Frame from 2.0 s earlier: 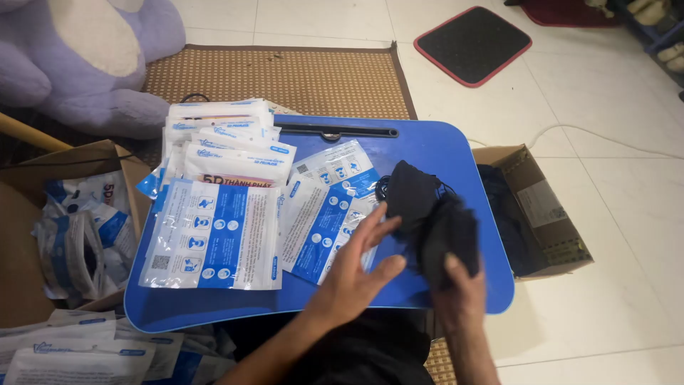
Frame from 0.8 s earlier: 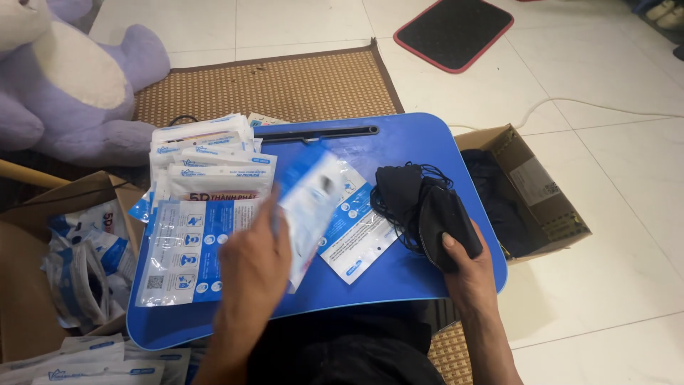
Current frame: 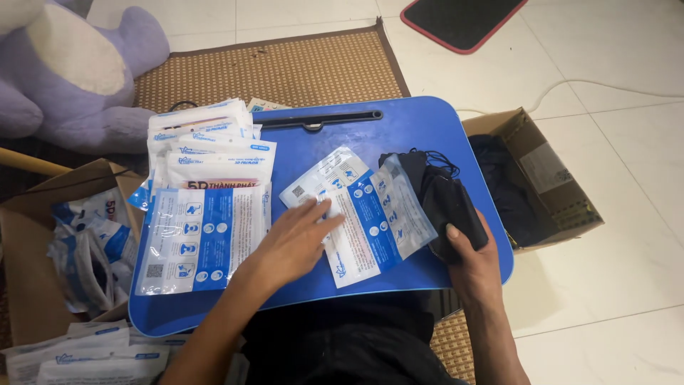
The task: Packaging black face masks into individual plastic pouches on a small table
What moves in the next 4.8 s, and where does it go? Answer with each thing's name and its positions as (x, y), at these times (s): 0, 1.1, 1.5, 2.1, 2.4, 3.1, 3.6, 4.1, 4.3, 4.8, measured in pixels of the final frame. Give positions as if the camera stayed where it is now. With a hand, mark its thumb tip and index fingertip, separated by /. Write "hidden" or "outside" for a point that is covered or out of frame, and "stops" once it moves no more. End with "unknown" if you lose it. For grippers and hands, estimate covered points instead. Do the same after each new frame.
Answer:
white and blue plastic pouch: (374, 220) (345, 210) (339, 205) (335, 204) (332, 203) (331, 203) (332, 204) (335, 202) (331, 198) (338, 201)
white and blue plastic pouch: (323, 184) (283, 224) (280, 244) stops
left hand: (318, 243)/(345, 217) (330, 255)/(334, 250) (341, 255)/(344, 248) (355, 257)/(352, 238) (358, 250)/(352, 235) (360, 251)/(346, 246) (340, 243)/(343, 242) (349, 252)/(345, 253) (343, 252)/(344, 254) (337, 253)/(339, 257)

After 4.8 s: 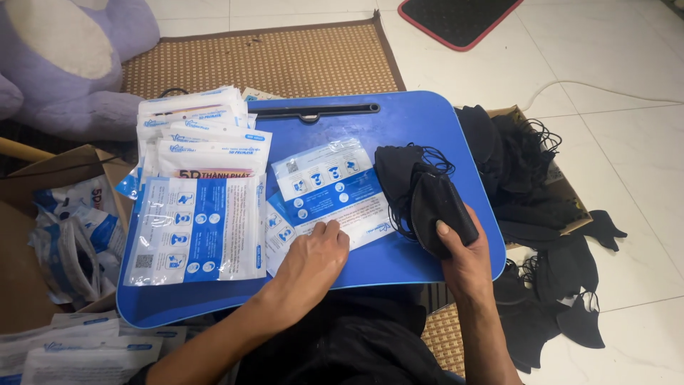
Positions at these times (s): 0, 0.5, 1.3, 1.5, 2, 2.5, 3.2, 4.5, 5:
folded stack of black face masks: (440, 212) (438, 213) (402, 237) (375, 243) (386, 234) (381, 242) (387, 221) hidden hidden
white and blue plastic pouch: (333, 194) (329, 196) (317, 185) (315, 186) (312, 186) (339, 185) (340, 185) (333, 221) (220, 372)
left hand: (332, 246)/(333, 250) (332, 234)/(337, 238) (325, 223)/(332, 216) (326, 222)/(334, 219) (337, 210)/(345, 197) (350, 213)/(349, 221) (367, 223)/(364, 225) (386, 275)/(375, 268) unknown
right hand: (438, 223)/(449, 198) (437, 224)/(447, 197) (409, 250)/(405, 216) (383, 249)/(374, 222) (392, 238)/(380, 214) (384, 243)/(369, 218) (370, 231)/(370, 195) (389, 246)/(390, 248) (251, 364)/(212, 349)

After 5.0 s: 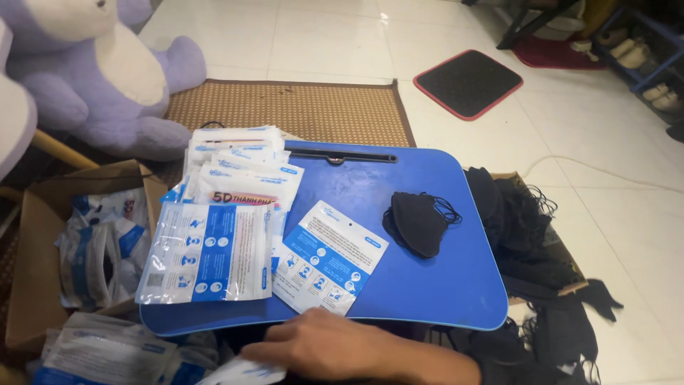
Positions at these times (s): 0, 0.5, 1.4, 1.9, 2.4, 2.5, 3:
stack of black face masks: (418, 222) (418, 222) (418, 222) (418, 222) (445, 222) (442, 220) (392, 223)
white and blue plastic pouch: (327, 258) (327, 258) (361, 223) (349, 195) stops
right hand: (272, 369)/(239, 350) (321, 285)/(311, 266) (339, 256)/(333, 240) (341, 220)/(346, 192) (435, 248)/(441, 217) (430, 249)/(438, 214) (415, 239)/(415, 216)

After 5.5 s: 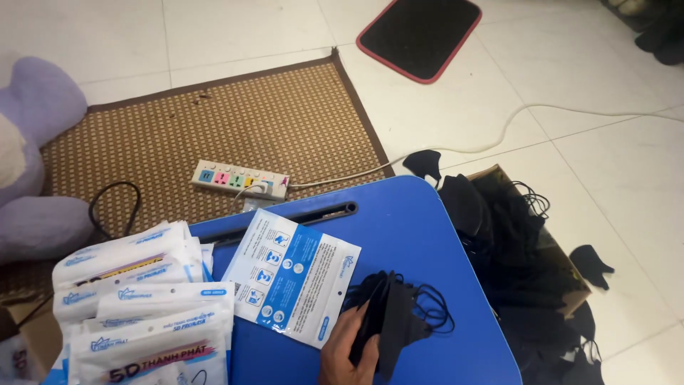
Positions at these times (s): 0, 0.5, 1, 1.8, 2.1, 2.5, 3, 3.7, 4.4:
stack of black face masks: (390, 319) (397, 309) (390, 332) (366, 336) (372, 342) (372, 347) (379, 341) stops
left hand: (375, 334)/(371, 301) (371, 315)/(364, 292) (373, 331)/(368, 300) (362, 346)/(357, 314) (368, 353)/(362, 320) (356, 346)/(363, 322) (363, 351)/(364, 327) (370, 354)/(364, 321) (375, 363)/(367, 324)

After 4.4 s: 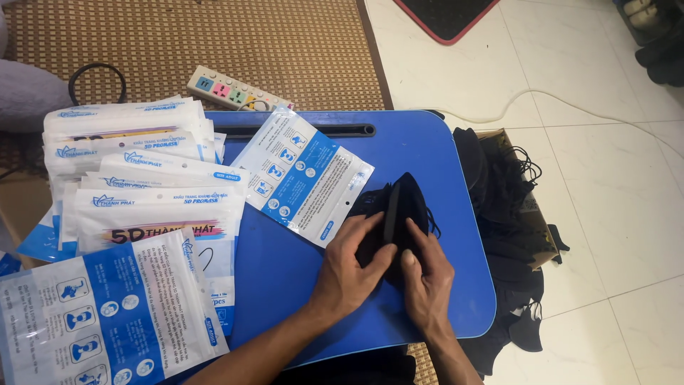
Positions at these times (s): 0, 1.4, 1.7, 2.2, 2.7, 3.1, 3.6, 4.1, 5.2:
left hand: (391, 246)/(386, 214) (379, 233)/(383, 212) (377, 231)/(384, 215) (377, 230)/(382, 213) (378, 231)/(382, 213) (378, 231)/(381, 217) (393, 242)/(384, 212) (386, 236)/(382, 213) (374, 232)/(383, 216)
right hand: (407, 252)/(409, 222) (406, 250)/(412, 220) (402, 251)/(403, 235) (379, 264)/(403, 234) (398, 255)/(411, 234) (396, 250)/(410, 248) (396, 254)/(404, 225) (411, 248)/(409, 223) (403, 246)/(402, 248)

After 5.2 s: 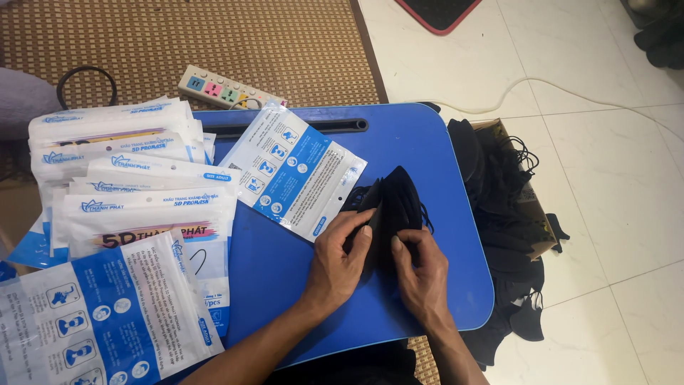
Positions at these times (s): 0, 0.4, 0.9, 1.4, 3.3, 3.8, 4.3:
stack of black face masks: (389, 215) (389, 215) (387, 215) (390, 211) hidden hidden (346, 271)
small bunch of black face masks: hidden hidden hidden hidden (501, 191) (468, 144) (558, 145)
left hand: (367, 228)/(376, 212) (369, 228)/(374, 208) (378, 238)/(371, 203) (367, 226)/(360, 193) unknown
right hand: (397, 242)/(397, 243) (405, 240)/(400, 221) (374, 258)/(392, 220) (397, 241)/(401, 212) (514, 227)/(513, 215) (457, 158)/(483, 141) (567, 156)/(562, 170)

